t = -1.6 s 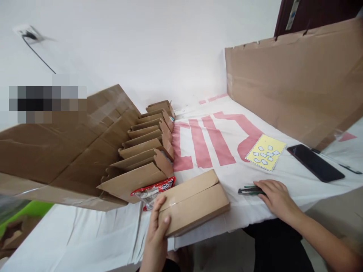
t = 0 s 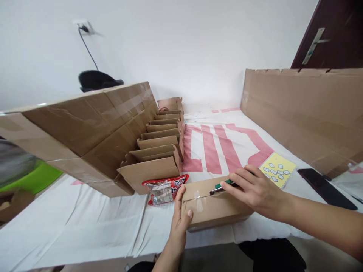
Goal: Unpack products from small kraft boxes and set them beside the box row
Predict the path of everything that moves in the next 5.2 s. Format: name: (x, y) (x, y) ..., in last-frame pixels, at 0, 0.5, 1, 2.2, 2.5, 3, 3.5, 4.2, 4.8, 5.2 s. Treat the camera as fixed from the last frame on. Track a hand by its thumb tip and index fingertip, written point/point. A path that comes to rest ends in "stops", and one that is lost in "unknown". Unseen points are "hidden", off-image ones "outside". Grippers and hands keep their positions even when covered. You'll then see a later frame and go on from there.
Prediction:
green utility knife: (228, 184) (209, 190) (237, 185) hidden hidden hidden hidden hidden (285, 205) (285, 205)
strip of clear tape: (199, 201) (199, 201) (199, 201) (198, 195) (197, 194) (194, 192) (191, 197) (218, 190) (299, 244) hidden
left hand: (189, 208)/(183, 188) (189, 207)/(181, 189) (188, 207)/(183, 189) (188, 208)/(182, 189) (188, 208)/(182, 189) (187, 209)/(182, 189) (187, 209)/(182, 189) (187, 208)/(182, 188) (195, 209)/(184, 186) (199, 208)/(190, 188)
right hand: (237, 185)/(224, 184) (213, 192)/(205, 189) (244, 185)/(232, 184) (193, 203)/(197, 204) (207, 194)/(207, 197) (200, 190)/(191, 192) (195, 192)/(191, 196) (225, 190)/(218, 190) (298, 254)/(302, 250) (288, 227)/(288, 219)

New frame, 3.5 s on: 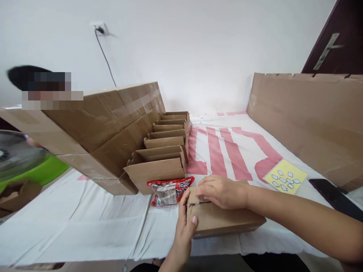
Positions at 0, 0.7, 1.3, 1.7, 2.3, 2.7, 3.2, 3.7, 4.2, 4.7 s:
small kraft box: (223, 214) (223, 212) (216, 208) (221, 209) (221, 209) (218, 207) (217, 209) (235, 219) (254, 246) (243, 240)
strip of clear tape: (199, 202) (228, 196) (311, 262) hidden hidden hidden hidden hidden hidden hidden
left hand: (194, 214)/(188, 192) (194, 213)/(188, 191) (202, 214)/(190, 189) (207, 214)/(197, 191) (204, 213)/(197, 191) (200, 213)/(193, 191) (197, 212)/(189, 194) (217, 243)/(214, 223) outside outside/(213, 263)
right hand: (203, 196)/(198, 200) (235, 196)/(228, 196) outside/(317, 269) (300, 242)/(301, 233) (296, 237)/(299, 243) (293, 236)/(297, 236) (306, 240)/(303, 244) (300, 226)/(296, 229) outside/(277, 252) (317, 259)/(307, 259)

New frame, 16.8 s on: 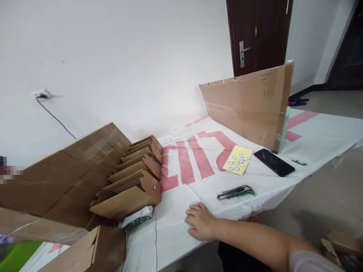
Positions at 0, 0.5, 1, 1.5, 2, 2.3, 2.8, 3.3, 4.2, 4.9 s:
small kraft box: (85, 253) (82, 265) outside outside (130, 237) (158, 209) stops
right hand: (188, 233)/(185, 221) (235, 186)/(234, 183) (237, 192)/(236, 188) (236, 192)/(235, 188) (236, 190)/(234, 189) (236, 191)/(234, 189) (235, 192)/(235, 189) (235, 190)/(235, 187) (238, 185)/(238, 177) (237, 186)/(236, 176)

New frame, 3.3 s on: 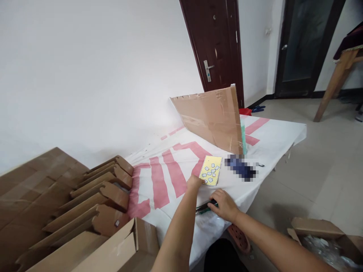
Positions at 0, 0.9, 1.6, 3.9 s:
yellow sticker sheet: (210, 171) (212, 171) (213, 170) outside
left hand: (200, 178)/(197, 177) (209, 179)/(205, 176) (210, 180)/(207, 177) outside
right hand: (209, 204)/(210, 201) (212, 198)/(212, 189) (211, 199)/(210, 189) unknown

